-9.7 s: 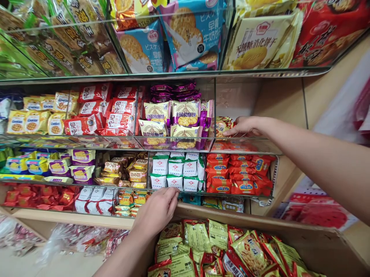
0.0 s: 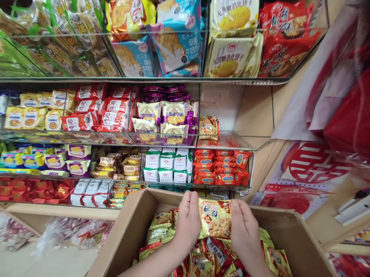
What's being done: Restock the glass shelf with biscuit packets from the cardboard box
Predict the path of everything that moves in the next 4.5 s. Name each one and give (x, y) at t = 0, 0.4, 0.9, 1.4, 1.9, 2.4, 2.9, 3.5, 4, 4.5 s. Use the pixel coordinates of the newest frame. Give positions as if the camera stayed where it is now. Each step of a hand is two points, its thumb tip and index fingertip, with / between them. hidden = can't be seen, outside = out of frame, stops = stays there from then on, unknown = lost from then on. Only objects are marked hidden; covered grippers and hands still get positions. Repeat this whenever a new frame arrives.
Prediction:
yellow and red biscuit packet: (215, 219) (217, 223) (206, 217) (210, 127) (208, 128) stops
yellow and red biscuit packet: hidden hidden hidden hidden hidden hidden hidden (196, 276) (216, 215) (219, 226)
left hand: (196, 193)/(199, 203) (200, 202)/(202, 207) (203, 223)/(197, 198) (150, 187)/(150, 185) (153, 190)/(155, 191) (153, 190)/(155, 192) (152, 191)/(155, 192) (161, 198)/(165, 196) (204, 198)/(205, 209) (203, 205)/(207, 214)

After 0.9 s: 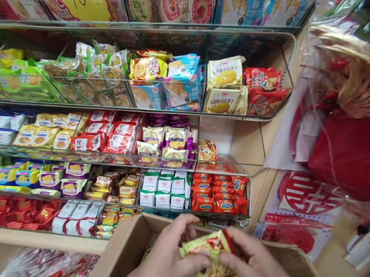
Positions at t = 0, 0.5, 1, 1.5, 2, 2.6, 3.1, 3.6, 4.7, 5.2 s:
yellow and red biscuit packet: (207, 252) (209, 151) (208, 151) (206, 152) (208, 154) stops
yellow and red biscuit packet: hidden hidden hidden hidden hidden outside (217, 249) (221, 263) (217, 245) (229, 144)
left hand: (204, 259)/(197, 227) (148, 212)/(149, 209) (151, 215)/(153, 216) (151, 215)/(153, 218) (150, 217)/(153, 218) (159, 226)/(164, 224) (204, 228)/(205, 242) (204, 236)/(207, 248) (193, 211)/(195, 223) (158, 211)/(160, 211)

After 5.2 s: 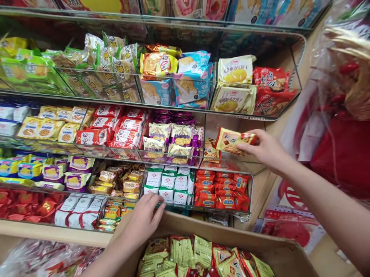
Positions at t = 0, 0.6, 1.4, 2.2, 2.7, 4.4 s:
yellow and red biscuit packet: (234, 142) (211, 151) (212, 150) (215, 155) stops
yellow and red biscuit packet: hidden hidden hidden (224, 254) (229, 265) (214, 236)
left hand: (164, 204)/(164, 205) (162, 209)/(163, 214) (162, 211)/(163, 214) (164, 210)/(163, 213) (169, 217)/(173, 213) (214, 233)/(211, 225)
right hand: (235, 145)/(241, 139) (208, 158)/(211, 147) (209, 156)/(212, 143) (216, 225)/(213, 231) outside/(235, 271) (225, 239)/(221, 238)

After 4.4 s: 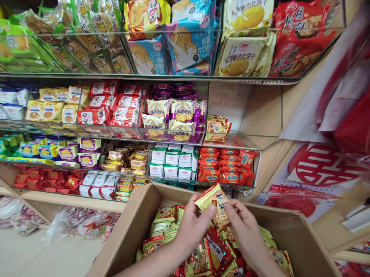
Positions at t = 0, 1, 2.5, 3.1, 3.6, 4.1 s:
yellow and red biscuit packet: (214, 204) (220, 216) (217, 126) (216, 127) (216, 130) (215, 130)
left hand: (213, 201)/(211, 195) (202, 198)/(205, 205) (189, 196)/(186, 192) (202, 220)/(201, 221) unknown
right hand: (224, 207)/(221, 206) (235, 195)/(231, 207) (223, 122)/(224, 120) (220, 132)/(225, 122) (225, 118)/(232, 118) (223, 134)/(228, 126)

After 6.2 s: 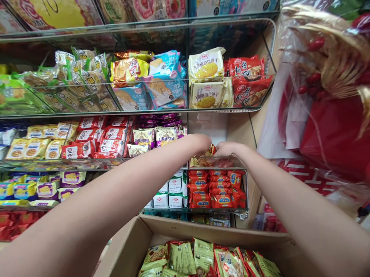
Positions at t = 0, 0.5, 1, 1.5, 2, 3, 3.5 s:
red biscuit packet with white label: outside outside outside (216, 271) (219, 247) outside outside
left hand: (204, 154)/(207, 150) outside outside outside/(200, 262) (216, 233)/(217, 232) (197, 271)/(198, 260) outside/(191, 276)
right hand: (206, 165)/(213, 160) (223, 140)/(228, 148) outside unknown

